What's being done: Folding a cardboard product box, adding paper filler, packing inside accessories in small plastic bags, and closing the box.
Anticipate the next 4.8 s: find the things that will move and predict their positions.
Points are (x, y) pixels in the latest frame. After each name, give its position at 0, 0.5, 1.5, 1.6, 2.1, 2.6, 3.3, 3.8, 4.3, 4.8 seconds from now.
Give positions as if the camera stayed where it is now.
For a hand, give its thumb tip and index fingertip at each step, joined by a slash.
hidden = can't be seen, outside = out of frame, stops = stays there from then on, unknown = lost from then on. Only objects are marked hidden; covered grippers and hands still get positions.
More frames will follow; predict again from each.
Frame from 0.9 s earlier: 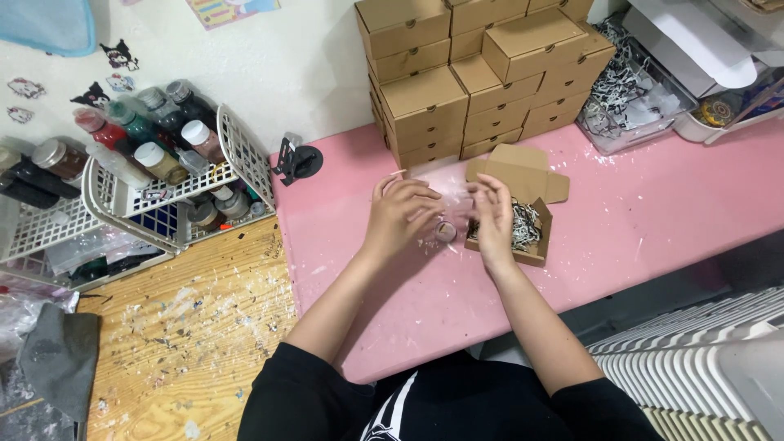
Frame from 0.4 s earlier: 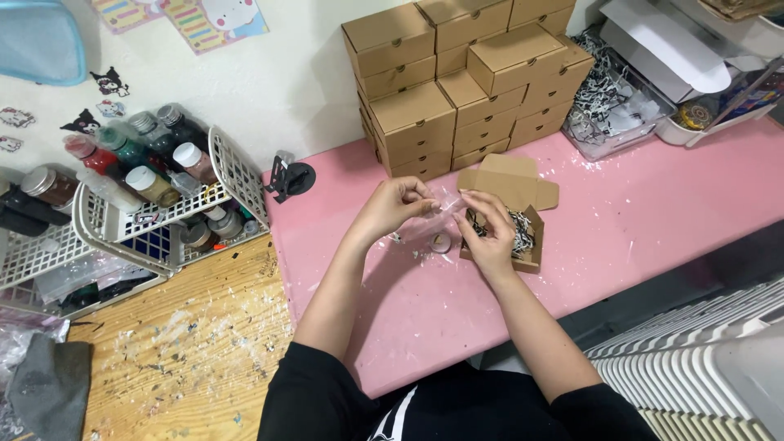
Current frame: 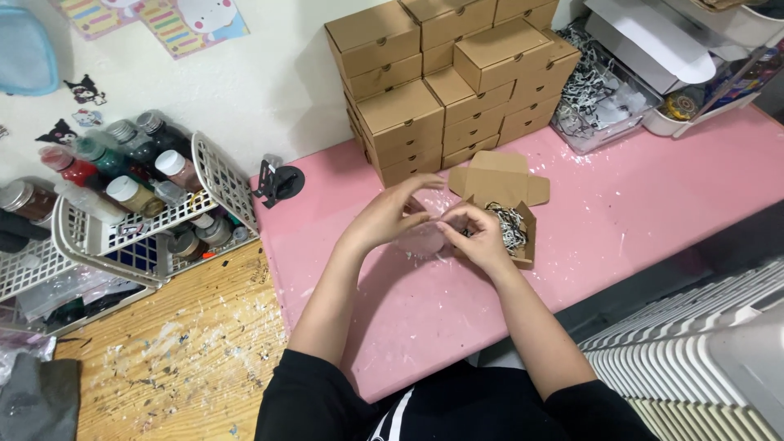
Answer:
brown cardboard product box: (502, 216) (502, 216) (502, 216) (502, 216) (502, 216) (502, 216) (502, 216) (502, 216) (514, 227) (535, 226)
small clear plastic bag: (425, 230) (438, 243) (433, 241) (433, 241) (430, 251) (449, 216) (504, 219) (496, 237) (501, 238) (508, 244)
small round pink candle: (432, 243) (434, 232) (437, 206) (435, 208) (442, 211) (448, 214) (504, 221) (495, 240) (496, 240) (504, 245)
left hand: (431, 218)/(436, 198) (436, 223)/(434, 215) (423, 234)/(426, 225) (423, 238)/(427, 230) (425, 237)/(429, 230) (438, 201)/(434, 196) (472, 219)/(465, 193) (470, 237)/(469, 215) (489, 269)/(479, 217) (494, 274)/(476, 206)
right hand: (441, 228)/(444, 220) (452, 218)/(446, 204) (447, 221)/(435, 193) (451, 222)/(430, 198) (453, 230)/(422, 197) (474, 234)/(467, 223) (534, 223)/(547, 197) (505, 244)/(514, 235) (537, 227)/(544, 215) (556, 223)/(552, 218)

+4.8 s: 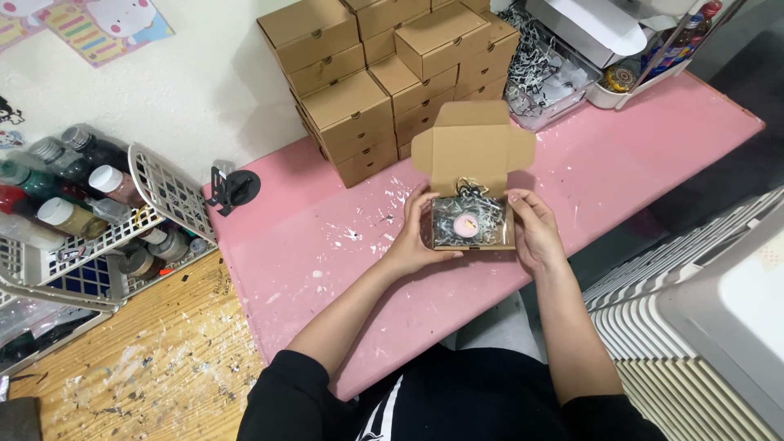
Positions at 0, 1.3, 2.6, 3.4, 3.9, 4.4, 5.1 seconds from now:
brown cardboard product box: (473, 202) (454, 203) (448, 200) (446, 201) (447, 202) (444, 200) (431, 168)
small clear plastic bag: (469, 224) (446, 209) (447, 205) hidden hidden hidden hidden
small round pink candle: (466, 225) (446, 209) (447, 205) hidden hidden hidden hidden
left hand: (458, 255)/(434, 189) (445, 233)/(412, 187) (445, 228)/(407, 188) (440, 226)/(403, 186) (425, 212)/(410, 182) (425, 214)/(418, 193) (428, 203)/(382, 141)
right hand: (514, 198)/(509, 193) (459, 209)/(501, 165) (476, 198)/(485, 190) (482, 196)/(475, 180) (465, 208)/(470, 185) (468, 212)/(469, 196) (477, 169)/(471, 158)

